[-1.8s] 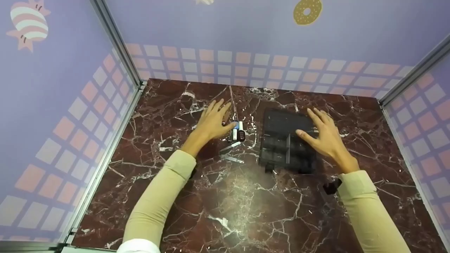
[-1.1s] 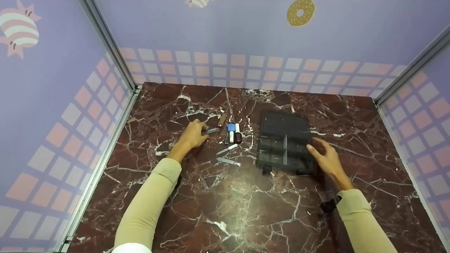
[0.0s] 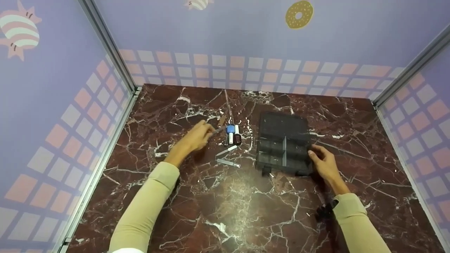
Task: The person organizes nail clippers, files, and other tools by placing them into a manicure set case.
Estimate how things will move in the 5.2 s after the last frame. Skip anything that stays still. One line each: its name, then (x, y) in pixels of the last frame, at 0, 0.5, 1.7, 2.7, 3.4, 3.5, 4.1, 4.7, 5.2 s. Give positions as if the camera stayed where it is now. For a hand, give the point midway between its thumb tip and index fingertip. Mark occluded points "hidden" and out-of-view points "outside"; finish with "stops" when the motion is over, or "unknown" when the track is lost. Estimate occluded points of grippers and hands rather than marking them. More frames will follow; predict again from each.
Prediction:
metal nail file: (218, 131) (263, 145) (270, 159) (270, 159) (270, 159) (270, 159) hidden hidden hidden
metal nail file: hidden (206, 135) (206, 135) (208, 135) (244, 139) (255, 142) (275, 157) (270, 160) (270, 160)
left hand: (211, 131) (252, 145) (246, 143) (201, 133) (238, 138) (246, 140) (268, 152) (239, 156) (227, 161)

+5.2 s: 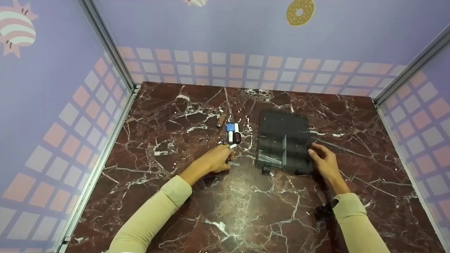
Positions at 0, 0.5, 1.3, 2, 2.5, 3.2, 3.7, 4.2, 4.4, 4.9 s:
metal nail file: (231, 163) (248, 158) (278, 158) (269, 160) (269, 160) (269, 160) hidden hidden hidden hidden
white-handled nail file: (231, 147) (231, 147) (231, 147) (231, 147) (232, 148) (251, 142) (278, 141) (272, 144) stops
left hand: (227, 160) (242, 154) (276, 153) (236, 143) (226, 146) (248, 139) (273, 137) (266, 133) (251, 126) (230, 123)

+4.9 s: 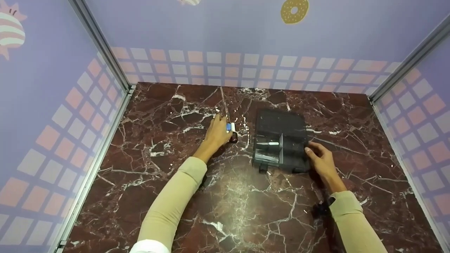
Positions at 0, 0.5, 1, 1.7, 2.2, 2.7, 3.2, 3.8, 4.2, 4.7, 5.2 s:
blue nail polish bottle: (229, 127) (227, 129) (225, 130) (240, 136) (282, 149) (300, 161) (296, 163) stops
dark red nail polish bottle: (233, 134) (233, 134) (233, 134) (233, 134) (233, 134) (233, 134) (233, 134) (238, 130) (238, 131) (280, 144) (299, 158)
left hand: (226, 123) (224, 127) (224, 127) (239, 134) (280, 146) (298, 157) (291, 151) (239, 128) (237, 130) (277, 144) (296, 156)

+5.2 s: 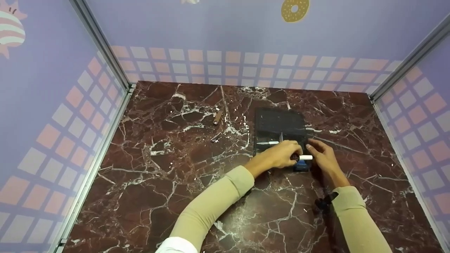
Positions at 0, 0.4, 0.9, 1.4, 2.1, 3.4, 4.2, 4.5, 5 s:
small metal nail clipper: (218, 136) (218, 136) (217, 136) (217, 136) (226, 132) (290, 141) hidden hidden hidden
brown nail clipper: (219, 117) (219, 117) (219, 117) (219, 117) (219, 117) (219, 117) (219, 116) (219, 116) (238, 116)
left hand: (296, 155) (295, 154) (244, 131) (216, 134) (225, 132) (289, 139) (224, 110) (218, 115) (234, 118)

